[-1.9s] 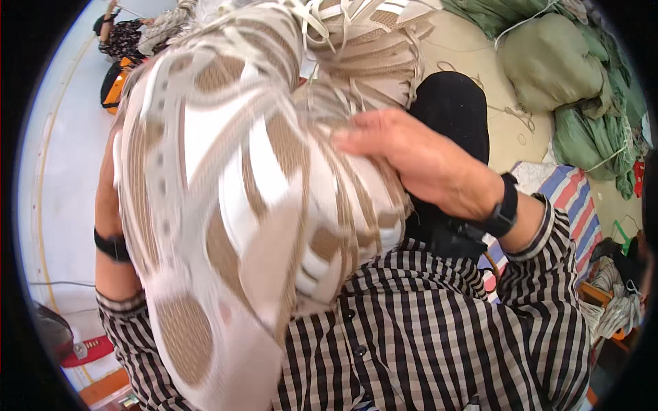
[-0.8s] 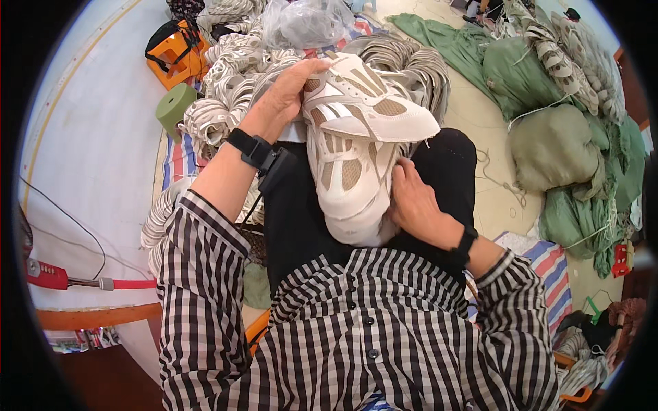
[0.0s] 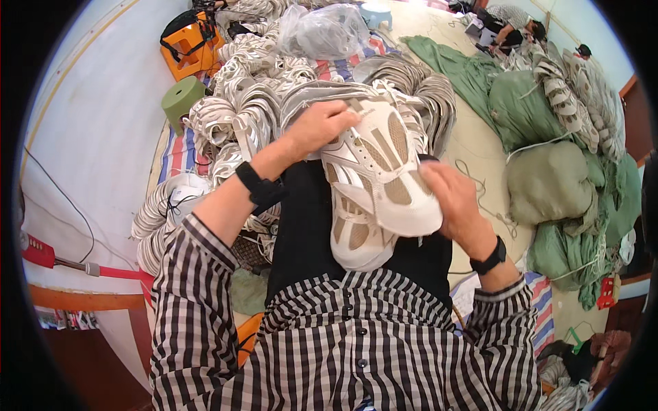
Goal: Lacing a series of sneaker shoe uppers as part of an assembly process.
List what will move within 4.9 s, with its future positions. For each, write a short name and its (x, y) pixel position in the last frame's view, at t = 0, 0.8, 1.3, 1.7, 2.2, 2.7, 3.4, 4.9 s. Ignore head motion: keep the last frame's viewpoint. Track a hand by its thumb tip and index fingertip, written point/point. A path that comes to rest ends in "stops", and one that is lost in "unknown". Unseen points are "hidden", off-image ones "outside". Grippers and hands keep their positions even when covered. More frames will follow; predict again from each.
bundle of beige and white sneaker uppers: (370, 159) (374, 156) (379, 150) (375, 154) (367, 144) (360, 148) (365, 161) (359, 169)
left hand: (354, 116)/(352, 126) (329, 201)/(347, 171) (376, 225)/(376, 206) (366, 245)/(370, 224) (396, 173)/(409, 139) (403, 194)/(409, 162) (343, 289)/(349, 286) (347, 137)/(354, 129)
right hand: (417, 198)/(417, 169) (434, 90)/(422, 87) (431, 68)/(423, 65) (456, 126)/(447, 116) (431, 99)/(416, 87) (375, 176)/(378, 165) (399, 235)/(399, 225) (392, 130)/(379, 135)

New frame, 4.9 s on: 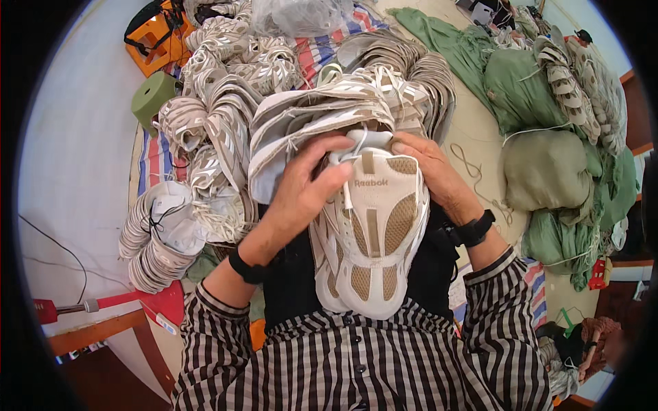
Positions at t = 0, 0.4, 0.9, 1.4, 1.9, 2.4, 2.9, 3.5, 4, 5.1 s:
bundle of beige and white sneaker uppers: (355, 185) (352, 200) (352, 202) (358, 204) (354, 194) (374, 173) (378, 181) (357, 181) stops
flat white shoelace: hidden hidden hidden hidden hidden hidden (239, 230) (227, 232) (361, 374) (454, 231)
left hand: (342, 168)/(350, 148) (402, 189)/(389, 156) (411, 186)/(408, 160) (407, 206)/(408, 149) (395, 188)/(400, 131) (206, 218)/(209, 214) (241, 226)/(240, 228) (231, 226)/(231, 225) (325, 396)/(335, 386) (184, 189)/(184, 177)
right hand: (395, 147)/(379, 149) (407, 143)/(395, 140) (423, 136)/(403, 144) (423, 140)/(408, 147) (415, 129)/(408, 131) (437, 150)/(435, 130) (452, 146)/(442, 132) (438, 180)/(445, 146) (415, 371)/(410, 362) (558, 206)/(549, 201)

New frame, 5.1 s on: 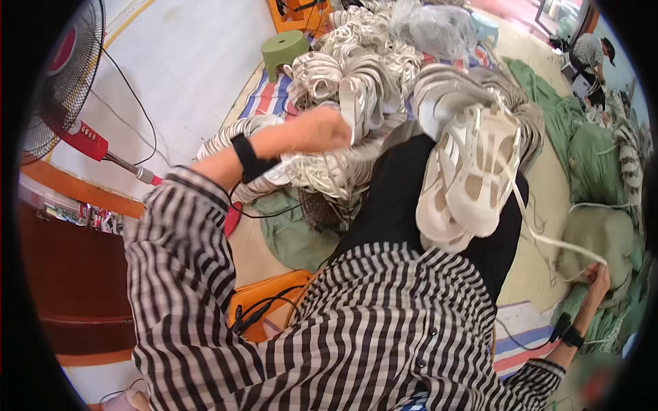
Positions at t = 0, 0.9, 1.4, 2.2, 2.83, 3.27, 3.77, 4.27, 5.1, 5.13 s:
flat white shoelace: (529, 228) (461, 249) (397, 301) (421, 319) (474, 307) (469, 256) (470, 295) (447, 263) (443, 264) (441, 265)
left hand: (336, 103)/(340, 96) (184, 107)/(183, 104) (130, 180)/(131, 184) (173, 133)/(169, 132) (528, 244)/(529, 246) (419, 252)/(420, 255) (365, 350)/(399, 352) (491, 180)/(495, 180) (475, 184)/(482, 174) (473, 191)/(485, 180)
right hand: (605, 265)/(599, 259) (605, 311)/(601, 309) (597, 323)/(599, 317) (612, 318)/(611, 312) (544, 194)/(549, 186) (543, 199)/(544, 188) (536, 187)/(531, 180) (509, 184)/(509, 160) (508, 184)/(511, 181) (508, 183)/(511, 179)

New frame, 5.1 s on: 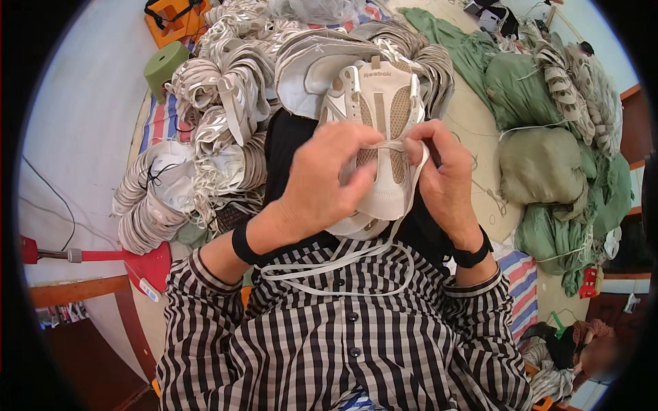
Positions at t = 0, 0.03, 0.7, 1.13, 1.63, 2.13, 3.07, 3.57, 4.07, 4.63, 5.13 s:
bundle of beige and white sneaker uppers: (370, 123) (370, 124) (362, 122) (361, 122) (357, 123) (355, 125) (361, 126) stops
flat white shoelace: (355, 260) (355, 260) (347, 262) (346, 261) (343, 259) (341, 258) (343, 258) (351, 236) (352, 232) (386, 136) (372, 135)
left hand: (364, 158)/(370, 144) (364, 167)/(375, 150) (362, 197)/(385, 174) (369, 202)/(385, 175) (364, 200)/(383, 175) (366, 201)/(381, 177) (365, 141)/(359, 136) (275, 149)/(271, 146) (341, 150)/(337, 136) (140, 186)/(138, 177) (101, 247)/(100, 250)
right hand: (407, 144)/(411, 139) (408, 142)/(410, 137) (412, 151)/(405, 140) (410, 157)/(404, 144) (403, 146)/(397, 138) (393, 155)/(388, 142) (394, 140)/(391, 134) (412, 118)/(387, 124) (384, 149)/(383, 153) (413, 128)/(403, 153) (616, 184)/(611, 180)

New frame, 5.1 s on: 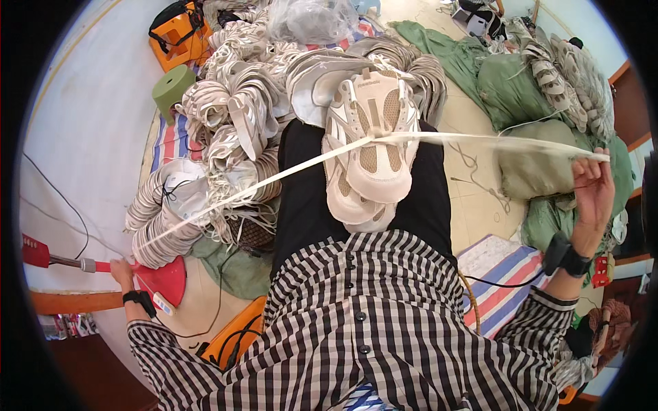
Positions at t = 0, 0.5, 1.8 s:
left hand: (119, 256)/(118, 259) (105, 250)/(104, 248) (114, 268)/(114, 268)
right hand: (607, 154)/(600, 152) (608, 200)/(604, 196) (568, 231)/(565, 233)

